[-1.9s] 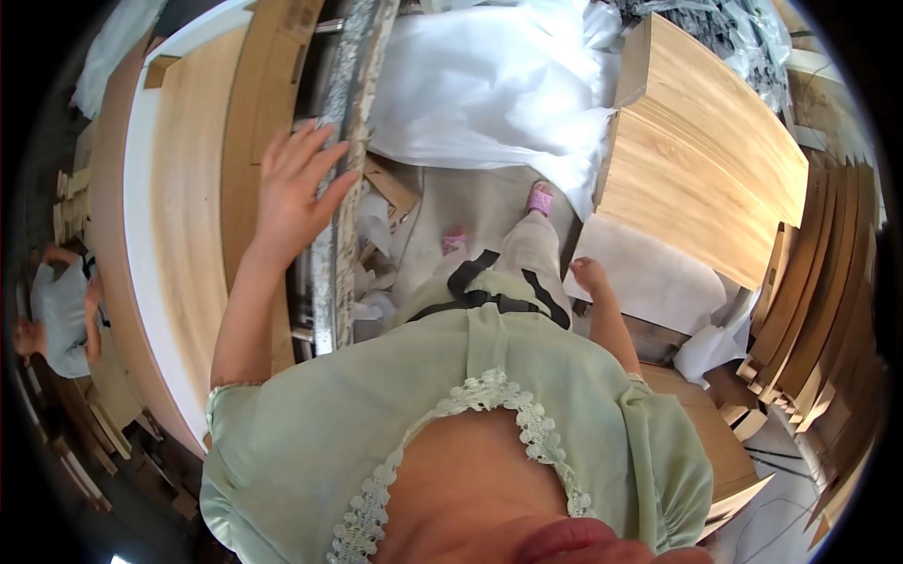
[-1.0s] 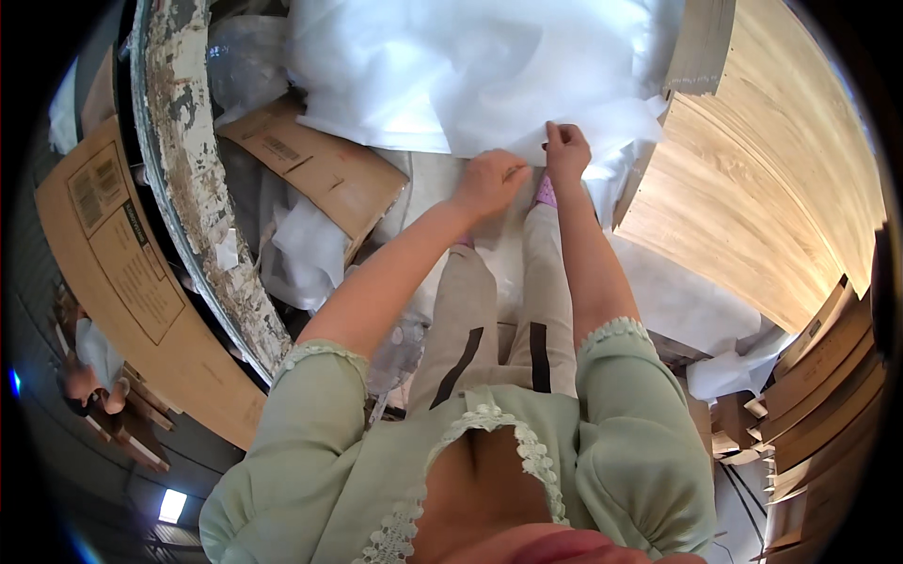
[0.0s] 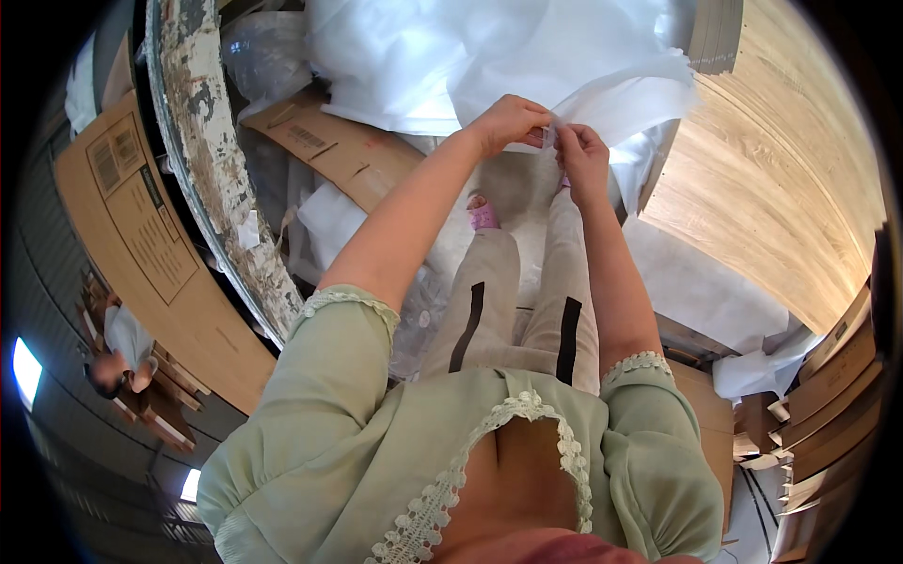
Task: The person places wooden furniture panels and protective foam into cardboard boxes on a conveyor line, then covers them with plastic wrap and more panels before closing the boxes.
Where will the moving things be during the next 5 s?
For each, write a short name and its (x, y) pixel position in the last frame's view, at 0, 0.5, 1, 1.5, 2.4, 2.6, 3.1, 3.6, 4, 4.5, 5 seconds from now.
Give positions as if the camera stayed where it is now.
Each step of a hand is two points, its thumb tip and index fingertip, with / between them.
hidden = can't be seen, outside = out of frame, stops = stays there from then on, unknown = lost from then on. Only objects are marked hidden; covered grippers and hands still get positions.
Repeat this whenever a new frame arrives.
white translucent foam sheet: (529, 59) (492, 64) (278, 370) (282, 451) (262, 497) (220, 428) (213, 332) (194, 354) (192, 346) (198, 395) (198, 395)
open foam-lined cardboard box: (152, 254) (152, 254) (152, 254) (152, 254) (152, 254) (152, 254) (152, 254) (152, 254) (152, 254) (203, 296) (211, 263)
left hand: (551, 115)/(556, 122) (250, 96)/(257, 104) (411, 426)/(426, 428) (424, 427)/(433, 419) (336, 546)/(330, 537) (281, 516)/(278, 507) (253, 394)/(260, 391) (232, 388)/(235, 391) (239, 342)/(223, 334) (300, 428)/(308, 431) (302, 430)/(311, 432)
right hand: (561, 127)/(560, 132) (613, 223)/(607, 234) (665, 74)/(624, 84) (604, 26)/(583, 20) unknown

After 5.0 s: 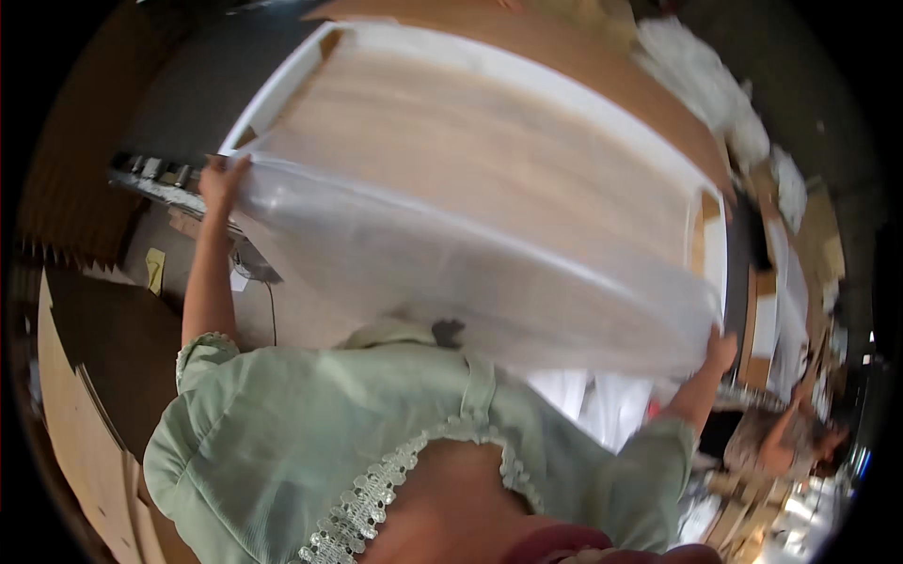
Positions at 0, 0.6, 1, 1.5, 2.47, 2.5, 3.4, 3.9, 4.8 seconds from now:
white translucent foam sheet: (473, 211) (492, 170) (482, 143) (478, 167) (581, 440) stops
large light wood panel: (416, 550) (416, 550) (416, 550) (416, 550) (416, 550) (416, 550) (416, 550) (416, 550) (422, 528)
left hand: (243, 157)/(228, 159) (420, 91)/(414, 66) (444, 115)/(438, 87) (456, 131)/(447, 113) (459, 408)/(462, 402) (455, 411)/(459, 405) (380, 471)/(388, 470) (414, 482)/(418, 481) (482, 471)/(488, 473)
right hand: (716, 323)/(726, 334) (673, 213)/(686, 200) (649, 182)/(666, 173) (607, 180)/(612, 168) (429, 466)/(421, 471) (414, 474)/(406, 480) (324, 468)/(324, 471) (371, 466)/(369, 465) (381, 492)/(378, 479)

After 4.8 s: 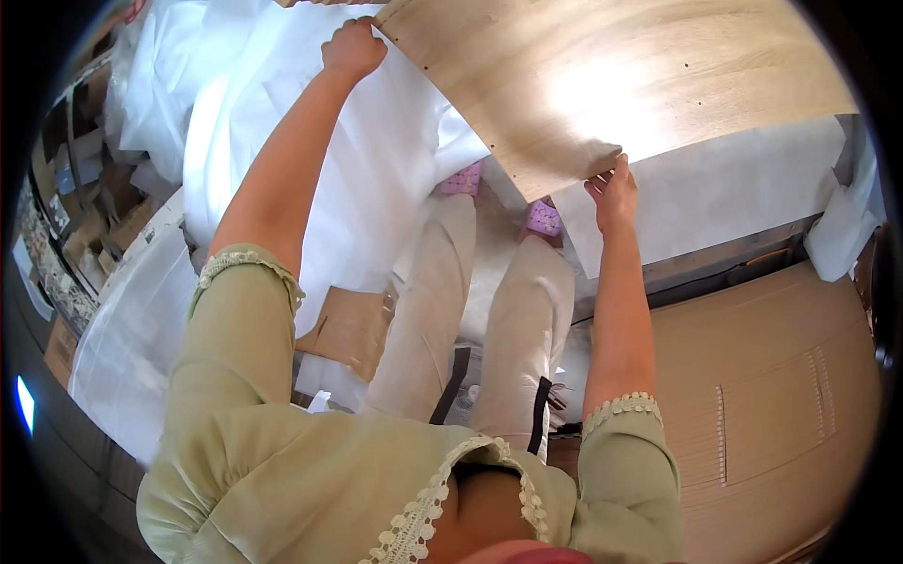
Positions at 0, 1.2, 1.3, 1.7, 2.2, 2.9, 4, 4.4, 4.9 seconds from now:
large light wood panel: (621, 70) (593, 115) (599, 113) (596, 117) (668, 161) (272, 472) (226, 495) (216, 475) (196, 443)
left hand: (374, 39)/(369, 20) (422, 63)/(413, 69) (431, 62)/(416, 71) (410, 50)/(389, 66) outside outside/(152, 522) (249, 499)/(263, 490) (258, 478)/(274, 471) (234, 462)/(247, 454)
right hand: (623, 156)/(605, 161) (606, 209)/(597, 209) (602, 207)/(595, 208) (595, 210)/(586, 210) (655, 251)/(626, 230) (661, 258)/(627, 222) (128, 485)/(128, 473) (133, 451)/(134, 442) (124, 412)/(125, 401)

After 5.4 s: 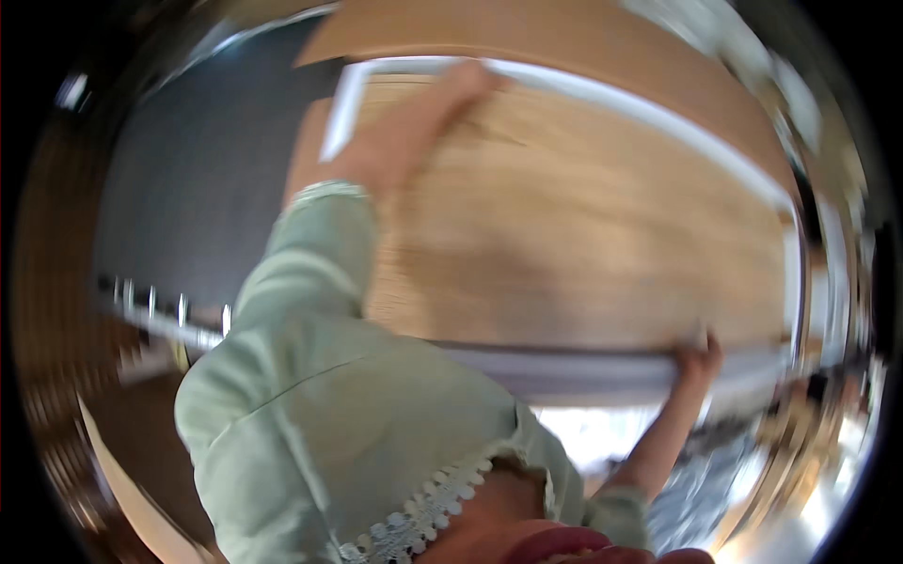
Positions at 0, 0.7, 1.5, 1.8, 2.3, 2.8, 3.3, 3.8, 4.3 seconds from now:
large light wood panel: (578, 226) (604, 200) (650, 265) (632, 252) stops
open foam-lined cardboard box: (571, 204) (571, 204) (571, 204) (571, 204) (571, 204) (631, 184) (635, 190) (636, 209) (626, 242)
left hand: (520, 84)/(495, 89) (566, 228)/(561, 212) unknown
right hand: (709, 336)/(694, 322) (701, 317)/(700, 308) (644, 338)/(652, 312) (579, 396)/(589, 378) (414, 431)/(417, 421) (349, 287)/(353, 264) (366, 290)/(372, 267) (371, 290)/(377, 273) (385, 289)/(392, 272)

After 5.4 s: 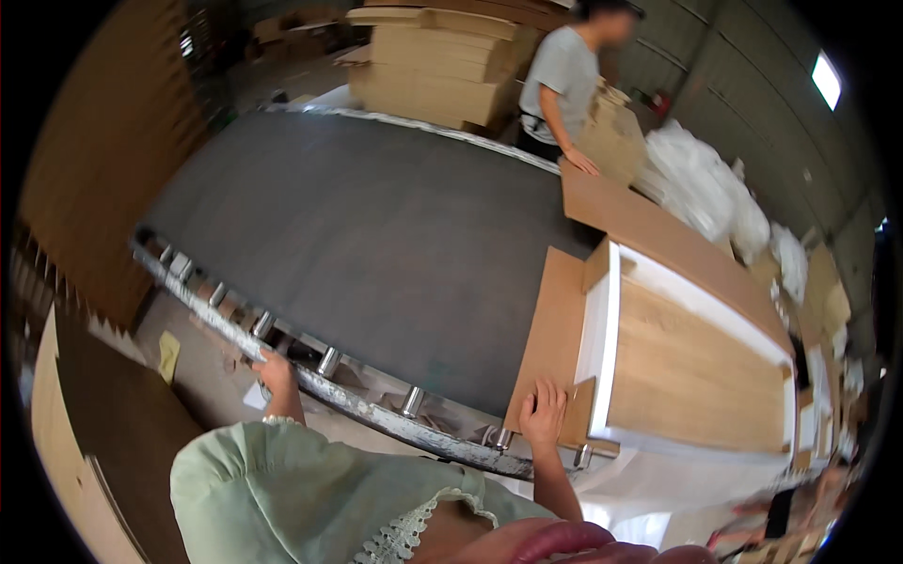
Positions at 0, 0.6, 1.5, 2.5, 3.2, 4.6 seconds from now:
open foam-lined cardboard box: (677, 345) (620, 260) hidden hidden hidden hidden
bunch of thin wooden boards: (113, 515) (113, 515) (113, 515) (114, 550) hidden hidden
left hand: (264, 347)/(264, 362) (275, 344)/(272, 360) (295, 359)/(294, 365) outside/(161, 562) (153, 557)/(161, 559) (100, 318)/(99, 312)
right hand: (535, 398)/(542, 383) (540, 396)/(546, 383) (409, 438)/(409, 433) (91, 431)/(93, 435) (93, 449)/(99, 444) (251, 334)/(257, 327)

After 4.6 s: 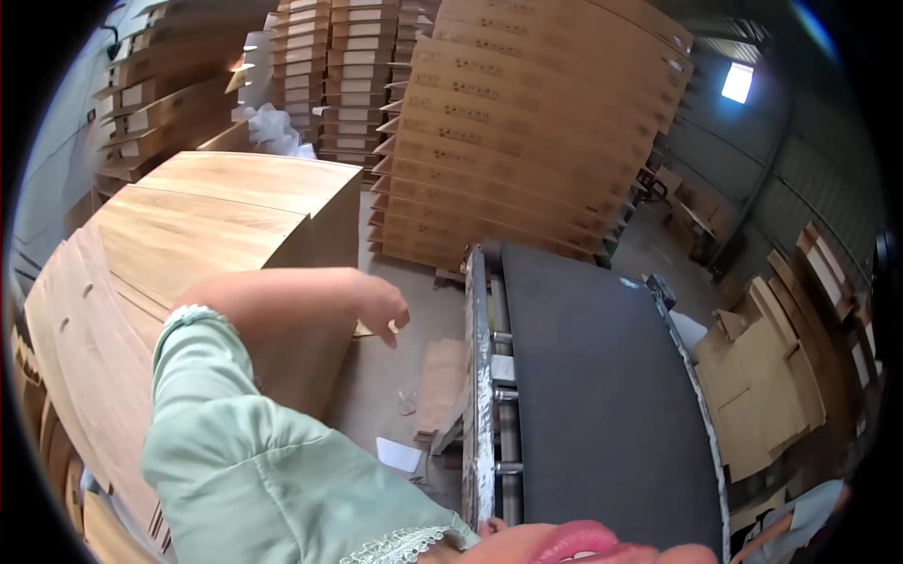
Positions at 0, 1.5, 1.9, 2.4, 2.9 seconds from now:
printed brown cardboard box: (593, 21) (593, 21) (593, 21) (593, 21) outside
left hand: (393, 350)/(395, 329) (406, 124)/(409, 121) (421, 68)/(420, 58) (435, 38)/(431, 34) (434, 41)/(430, 42)
right hand: (483, 526)/(491, 523) (550, 224)/(558, 216) (542, 134)/(543, 128) (485, 1)/outside outside

